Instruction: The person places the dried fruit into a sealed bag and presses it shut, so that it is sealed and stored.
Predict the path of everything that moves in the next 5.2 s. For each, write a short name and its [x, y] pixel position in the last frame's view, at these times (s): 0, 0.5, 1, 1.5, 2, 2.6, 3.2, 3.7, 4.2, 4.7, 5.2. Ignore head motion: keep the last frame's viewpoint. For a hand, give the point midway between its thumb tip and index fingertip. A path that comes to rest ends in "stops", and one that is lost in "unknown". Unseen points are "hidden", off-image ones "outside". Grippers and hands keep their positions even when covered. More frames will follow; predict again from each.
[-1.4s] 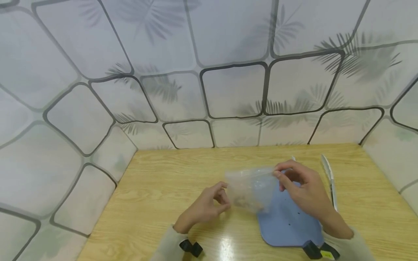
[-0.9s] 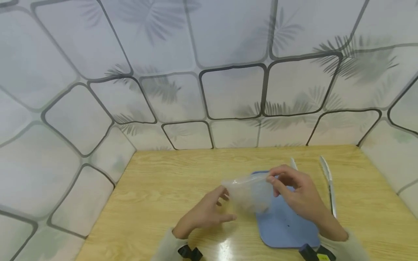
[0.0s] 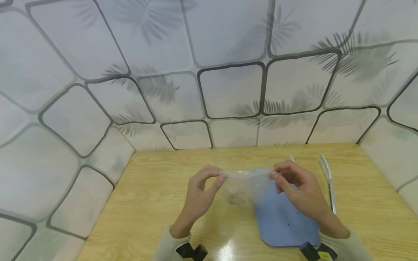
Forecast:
clear zip bag with dried fruit: [246, 188] [237, 187] [240, 186] [245, 184] [252, 195] [252, 201] [251, 201] [254, 204] [253, 207] [251, 210] [250, 213]
left hand: [224, 177] [218, 175] [218, 173] [221, 172] [231, 181] [232, 186] [237, 188] [241, 192] [244, 197] [246, 198] [246, 202]
right hand: [272, 175] [256, 190] [252, 208] [263, 207] [267, 182] [267, 185] [263, 189] [264, 191] [257, 196] [252, 200] [251, 203]

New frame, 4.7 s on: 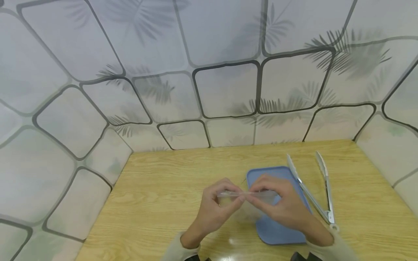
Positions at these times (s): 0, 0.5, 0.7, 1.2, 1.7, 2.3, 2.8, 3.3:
clear zip bag with dried fruit: [247, 209] [247, 211] [247, 213] [247, 230] [246, 246] [242, 252] [231, 213] [228, 203]
left hand: [242, 197] [242, 201] [236, 204] [226, 224] [219, 244] [209, 249] [210, 189] [211, 178]
right hand: [248, 199] [247, 202] [251, 202] [261, 220] [270, 239] [272, 244] [249, 186] [242, 177]

